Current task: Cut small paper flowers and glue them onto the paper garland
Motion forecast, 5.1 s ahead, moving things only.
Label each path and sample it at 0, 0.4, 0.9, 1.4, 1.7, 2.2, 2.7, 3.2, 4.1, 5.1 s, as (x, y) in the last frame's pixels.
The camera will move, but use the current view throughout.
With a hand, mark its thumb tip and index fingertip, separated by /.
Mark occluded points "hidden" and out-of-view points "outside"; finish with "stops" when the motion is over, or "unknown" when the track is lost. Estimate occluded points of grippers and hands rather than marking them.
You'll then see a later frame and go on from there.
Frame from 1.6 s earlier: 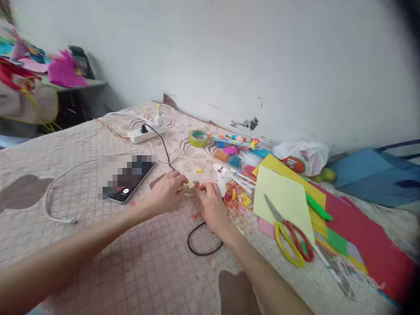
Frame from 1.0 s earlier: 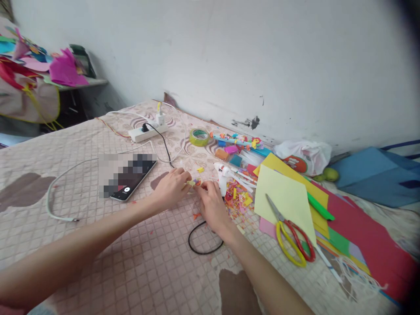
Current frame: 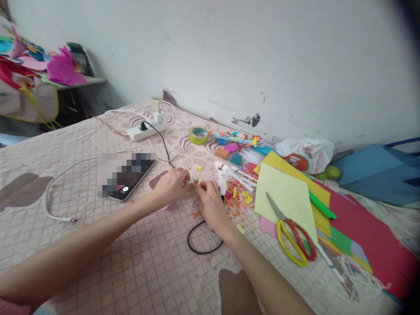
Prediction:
purple and yellow paper garland: (192, 183) (193, 183) (193, 183) (184, 191) (187, 196) (187, 196) (187, 196) (187, 196) (185, 186) (187, 186)
left hand: (188, 183)/(187, 184) (187, 181)/(187, 184) (189, 179)/(188, 181) (179, 175)/(176, 176) (179, 186)/(177, 188) (176, 198)/(182, 189) (175, 180)/(174, 179) (166, 180)/(167, 180) (175, 195)/(175, 186) (179, 193)/(177, 181)
right hand: (202, 195)/(190, 184) (202, 195)/(190, 185) (202, 197)/(189, 188) (209, 203)/(194, 189) (224, 226)/(212, 210) (250, 247)/(241, 230) (261, 229)/(257, 224) (278, 238)/(275, 240) (275, 236)/(274, 237) (259, 235)/(256, 238)

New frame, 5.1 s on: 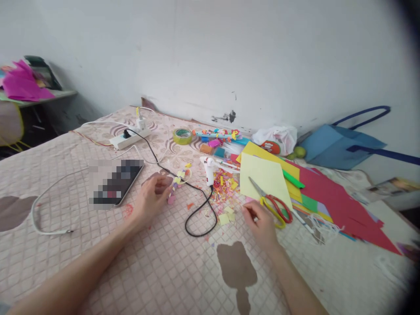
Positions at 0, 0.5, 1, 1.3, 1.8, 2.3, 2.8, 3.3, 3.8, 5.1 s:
red and yellow scissors: (268, 200) (268, 200) (268, 200) (268, 200) (268, 200) (268, 200) (268, 200) (268, 200) (268, 200) (282, 195)
small pale yellow paper square: (229, 211) (230, 211) (236, 206) (229, 210) (232, 216) (230, 222) (228, 218) (227, 218) (227, 219) (223, 211)
left hand: (171, 188)/(168, 179) (186, 201)/(191, 194) (226, 211)/(227, 209) (230, 219)/(229, 218) (227, 227)/(232, 225) (232, 224)/(227, 225) (233, 225)/(227, 217) (231, 225)/(224, 230) (230, 221)/(223, 227) (225, 211)/(221, 216)
right hand: (244, 209)/(242, 213) (237, 214)/(233, 211) (241, 209)/(241, 199) (234, 220)/(233, 210) (234, 222)/(234, 215) (234, 221)/(234, 227) (232, 222)/(232, 228) (232, 223)/(231, 231) (231, 225)/(230, 231) (275, 202)/(272, 199)

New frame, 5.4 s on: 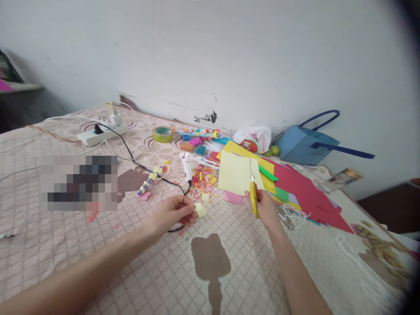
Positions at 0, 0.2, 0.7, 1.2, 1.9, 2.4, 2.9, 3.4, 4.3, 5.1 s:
red and yellow scissors: (253, 189) (256, 190) (225, 207) (235, 201) (243, 194) stops
small pale yellow paper square: (198, 207) (197, 206) (204, 212) (208, 231) stops
small pale yellow paper square: (205, 198) (205, 198) (205, 198) (206, 195) (205, 201) (210, 207) stops
left hand: (199, 206)/(192, 210) (199, 205)/(192, 210) (204, 217)/(200, 222) (204, 197)/(209, 196) (203, 199)/(204, 200) (208, 206)/(209, 204) (208, 217)/(209, 210) (209, 212)/(205, 211) (210, 210)/(204, 214) (209, 208)/(204, 213)
right hand: (247, 192)/(252, 196) (238, 194)/(248, 199) (205, 216)/(212, 217) (222, 210)/(228, 207) (245, 197)/(248, 193) (211, 207)/(217, 204) (212, 208)/(213, 211) (211, 209)/(210, 214) (212, 207)/(210, 215) (214, 206)/(210, 215)

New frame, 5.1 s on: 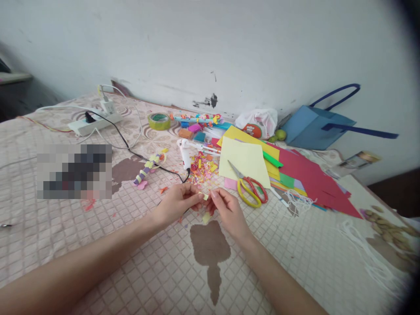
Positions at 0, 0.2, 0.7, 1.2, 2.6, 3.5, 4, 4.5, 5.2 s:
small pale yellow paper square: (205, 196) (206, 197) (205, 197) (203, 195) (203, 191) (198, 184) hidden hidden hidden
left hand: (207, 196)/(202, 201) (207, 197)/(202, 201) (207, 193)/(204, 197) (205, 194)/(201, 193) (204, 193)/(198, 197) (200, 186)/(199, 187) (203, 203)/(208, 201) (207, 199)/(201, 197) (206, 200)/(203, 203)
right hand: (213, 193)/(208, 203) (212, 194)/(210, 200) (211, 200)/(207, 203) (211, 200)/(206, 202) (208, 192)/(206, 193) (208, 195)/(210, 197) (210, 194)/(211, 190) (208, 197)/(207, 202) (208, 197)/(208, 203)

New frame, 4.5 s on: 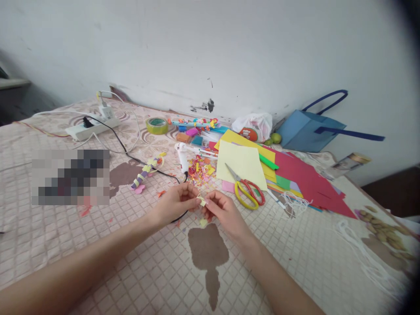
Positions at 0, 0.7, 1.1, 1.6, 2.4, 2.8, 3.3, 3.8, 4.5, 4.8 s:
small pale yellow paper square: (204, 223) (204, 223) (204, 223) (204, 223) (204, 223) (204, 223) (205, 220) (203, 198) stops
left hand: (204, 201)/(199, 200) (204, 202)/(200, 205) (205, 201)/(199, 206) (205, 202)/(197, 208) (205, 200)/(196, 207) (205, 204)/(198, 210) (201, 197)/(195, 202) stops
right hand: (205, 199)/(204, 205) (205, 200)/(205, 206) (204, 202)/(205, 209) (207, 199)/(203, 209) (204, 202)/(203, 210) (205, 201)/(206, 209) (207, 219)/(209, 217) (208, 199)/(210, 197) stops

